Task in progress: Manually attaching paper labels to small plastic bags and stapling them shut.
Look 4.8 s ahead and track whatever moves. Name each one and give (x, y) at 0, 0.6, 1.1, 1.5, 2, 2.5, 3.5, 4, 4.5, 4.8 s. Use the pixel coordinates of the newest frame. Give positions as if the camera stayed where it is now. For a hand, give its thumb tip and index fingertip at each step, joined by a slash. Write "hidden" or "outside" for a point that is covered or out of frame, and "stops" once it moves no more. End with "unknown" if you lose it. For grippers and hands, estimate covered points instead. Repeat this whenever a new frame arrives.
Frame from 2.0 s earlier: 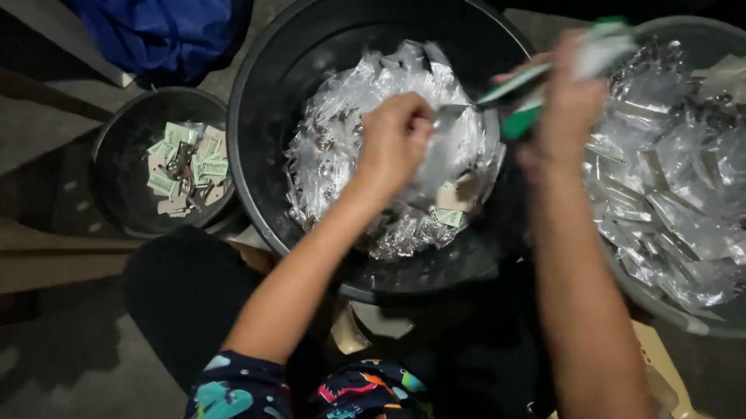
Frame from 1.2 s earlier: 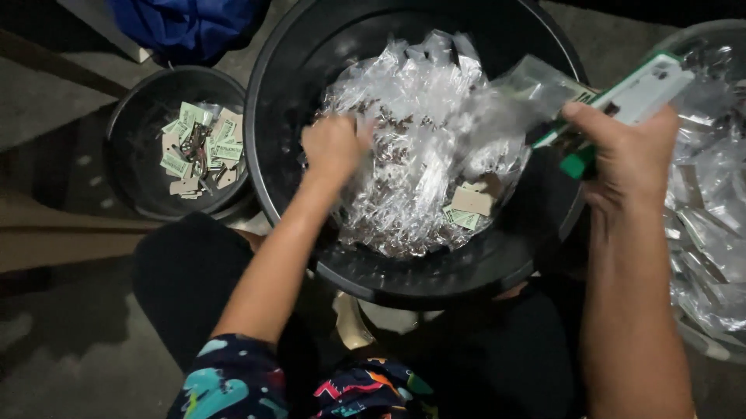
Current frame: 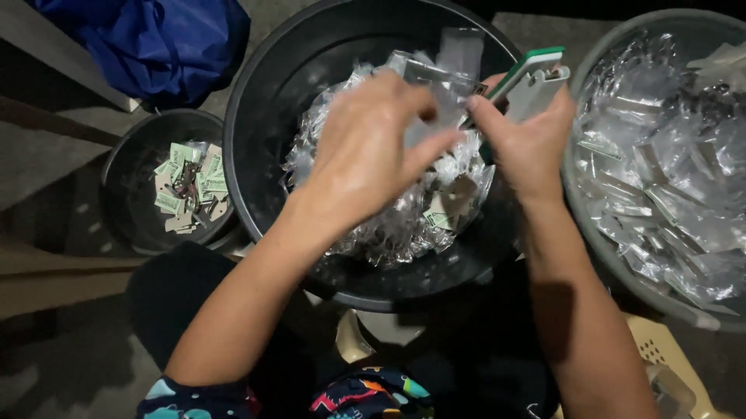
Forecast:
green and white stapler: (525, 88) (535, 94) (523, 82) (511, 81) (495, 92) (498, 94) (505, 110) (472, 130) (481, 137) (488, 122)
clear plastic bags with paper label: (434, 105) (441, 146) (457, 159) (437, 164) (454, 173) (456, 177) (427, 131) (421, 151) (422, 98) (424, 175)
left hand: (464, 141)/(431, 125) (460, 137)/(468, 105) (461, 141)/(459, 127) (439, 142)/(436, 137) (453, 155)/(441, 151) (455, 161)/(447, 130) (450, 173)/(393, 83) (402, 152)/(404, 159) (408, 118)/(336, 23) (425, 160)/(427, 84)
right hand: (470, 98)/(499, 81) (470, 112)/(500, 95) (518, 48)/(515, 93) (502, 47)/(506, 89) (480, 60)/(490, 99) (471, 68)/(491, 110) (457, 127)/(480, 116) (450, 143)/(465, 128) (447, 148)/(450, 137) (453, 142)/(480, 127)

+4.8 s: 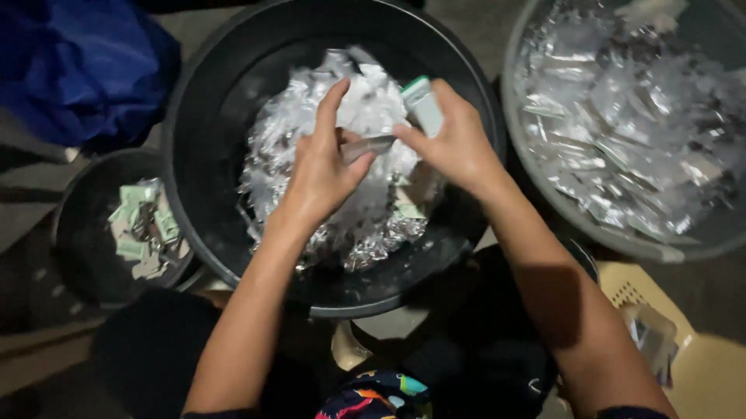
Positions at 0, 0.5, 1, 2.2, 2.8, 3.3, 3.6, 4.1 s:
green and white stapler: (422, 107) (597, 35) hidden (517, 96) (490, 104) (455, 112) (464, 81) (462, 98)
clear plastic bags with paper label: (371, 172) (501, 121) hidden hidden hidden hidden hidden hidden
green paper label: hidden hidden hidden (411, 184) (438, 123) (397, 137) (385, 98) (396, 115)
clear plastic bags of dark bits: hidden hidden hidden hidden (364, 183) (356, 117) (400, 104) (383, 168)
left hand: (369, 157)/(350, 81) (392, 234)/(390, 211) (358, 233)/(362, 215) (417, 178)/(396, 151) (368, 187)/(363, 189) (345, 102)/(341, 104) (410, 141)/(380, 109) (396, 115)/(401, 108)
right hand: (392, 134)/(416, 113) (572, 74)/(586, 45) outside (473, 117)/(494, 99) (458, 131)/(484, 95) (422, 136)/(440, 115) (417, 98)/(436, 80) (410, 121)/(436, 98)

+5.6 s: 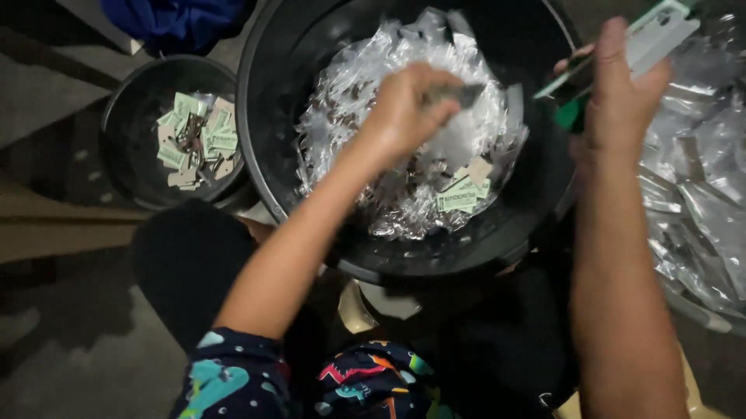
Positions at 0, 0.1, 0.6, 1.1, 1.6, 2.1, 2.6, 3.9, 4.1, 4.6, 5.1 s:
green and white stapler: (624, 58) (577, 69) (621, 65) (573, 75) (631, 57) (626, 67) (569, 63) (642, 94) (593, 95) (583, 74) (614, 79)
green paper label: (455, 95) (464, 79) (531, 68) (486, 89) (510, 68) (515, 80) (495, 121) (549, 79) (506, 92) (523, 64) (527, 74)
clear plastic bags of dark bits: (449, 137) (454, 126) (504, 110) (480, 128) (503, 112) (500, 125) (501, 163) (526, 125) (495, 127) (496, 124) (500, 136)
left hand: (460, 107)/(469, 87) (469, 99)/(472, 81) (315, 140)/(318, 138) (419, 49)/(399, 49) (512, 99)/(480, 40) (486, 102)/(505, 87) (497, 128)/(493, 121) (439, 86)/(420, 77) (457, 31)/(444, 24) (520, 45)/(508, 31) (532, 84)/(567, 53)
right hand: (594, 28)/(603, 42) (534, 66)/(550, 55) (561, 69)/(593, 58) (512, 88)/(562, 48) (545, 66)/(573, 59) (551, 71)/(579, 55) (556, 20)/(557, 68) (572, 103)/(621, 84) (532, 111)/(571, 85) (532, 79)/(572, 65) (540, 90)/(579, 66)

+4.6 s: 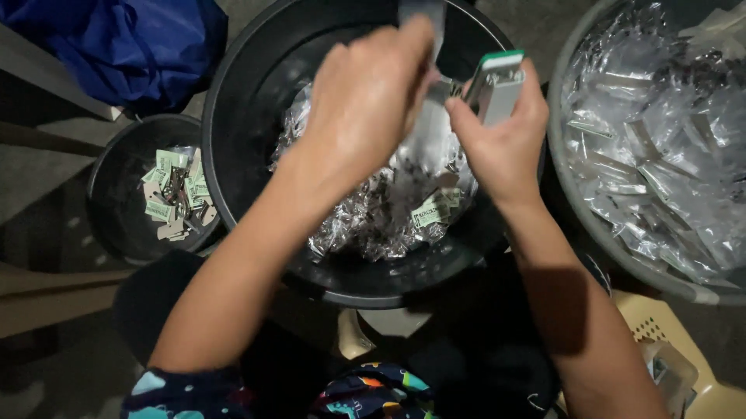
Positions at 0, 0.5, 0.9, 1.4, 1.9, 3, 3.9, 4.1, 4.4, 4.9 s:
green and white stapler: (495, 87) (513, 90) (504, 93) (500, 73) (496, 79) (485, 80) (493, 104) (445, 136) (476, 108) (486, 115)
green paper label: (441, 86) (431, 99) (430, 104) (439, 125) (433, 124) (425, 143) (418, 105) (411, 124) (415, 125) (421, 144)
clear plastic bags of dark bits: (429, 142) (421, 157) (420, 167) (443, 172) (440, 166) (444, 180) (420, 143) (413, 162) (403, 151) (410, 201)
left hand: (427, 73)/(412, 63) (434, 108)/(448, 80) (429, 118)/(435, 100) (447, 136)/(443, 117) (430, 132)/(421, 126) (438, 149)/(427, 141) (453, 192)/(379, 89) (427, 158)/(389, 99) (383, 123)/(393, 120) (419, 158)/(407, 71)
right hand: (453, 98)/(483, 80) (453, 109)/(481, 83) (447, 107)/(479, 85) (489, 29)/(497, 81) (507, 33)/(480, 79) (475, 38)/(489, 84) (447, 120)/(469, 109) (425, 143)/(439, 124) (453, 135)/(469, 113) (451, 135)/(467, 109)

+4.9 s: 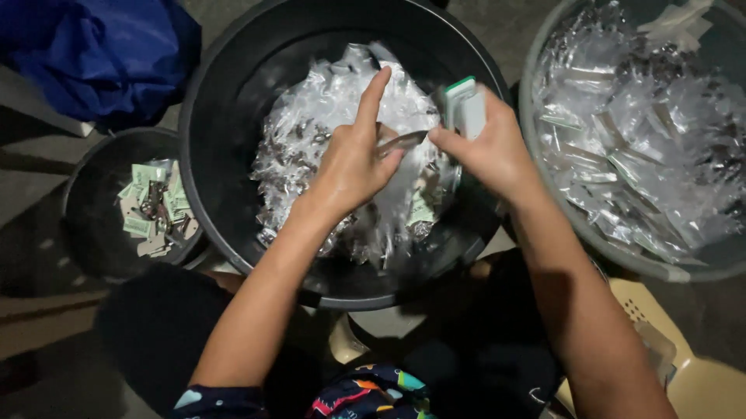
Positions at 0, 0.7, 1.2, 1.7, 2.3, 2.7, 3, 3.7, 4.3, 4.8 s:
green and white stapler: (463, 111) (644, 176) (712, 201) (661, 164) (581, 88) (552, 101) (475, 105) (482, 106) (492, 99) (508, 81)
green paper label: hidden hidden hidden (432, 188) (528, 68) (489, 105) (432, 119) (431, 129) (422, 118) (440, 96)
clear plastic bag of dark bits: hidden hidden hidden hidden (377, 170) (382, 153) (425, 103) (410, 98) (421, 96) (426, 119)
left hand: (400, 156)/(384, 71) (395, 214)/(407, 191) (390, 203)/(397, 198) (424, 187)/(422, 188) (388, 182)/(384, 189) (381, 136)/(381, 134) (415, 107)/(412, 111) (408, 62)/(412, 58) (416, 57)/(431, 46) (426, 72)/(439, 60)

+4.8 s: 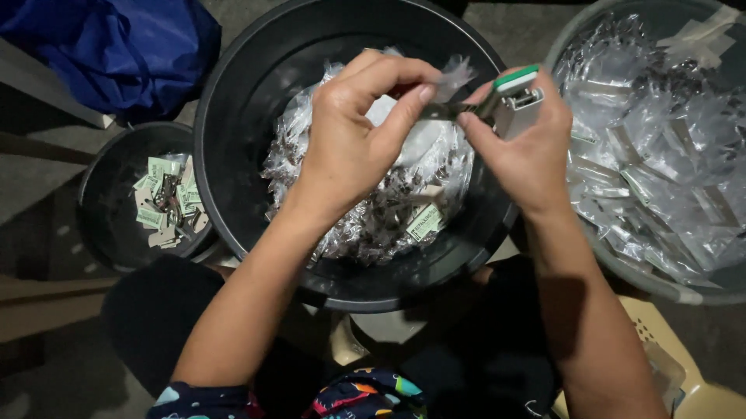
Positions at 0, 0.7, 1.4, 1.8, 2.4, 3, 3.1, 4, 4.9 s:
green and white stapler: (513, 99) (508, 106) (543, 92) (489, 99) (542, 118) (551, 104) (550, 99) (507, 69) (487, 73)
green paper label: (443, 112) (437, 122) (423, 139) (443, 156) (476, 129) (476, 115) (472, 108) (411, 82) (404, 96)
clear plastic bag of dark bits: (429, 134) (432, 160) (434, 170) (445, 187) (448, 142) (456, 140) (461, 131) (420, 112) (403, 128)
clear plastic bag of dark bits: hidden hidden hidden hidden hidden (334, 77) (334, 61) (406, 83) (399, 125)
left hand: (429, 89)/(442, 78) (421, 127)/(449, 122) (427, 147)/(427, 135) (455, 167)/(445, 152) (351, 48)/(357, 42) (327, 65)/(320, 74) (335, 49)/(325, 62) (419, 86)/(402, 26) (398, 108)/(390, 80)
right hand: (461, 110)/(484, 95) (447, 121)/(479, 105) (524, 62)/(538, 65) (481, 65)/(486, 101) (501, 124)/(514, 115) (507, 108)/(521, 98) (503, 102)/(516, 91) (449, 80)/(482, 56) (430, 69)/(455, 61)

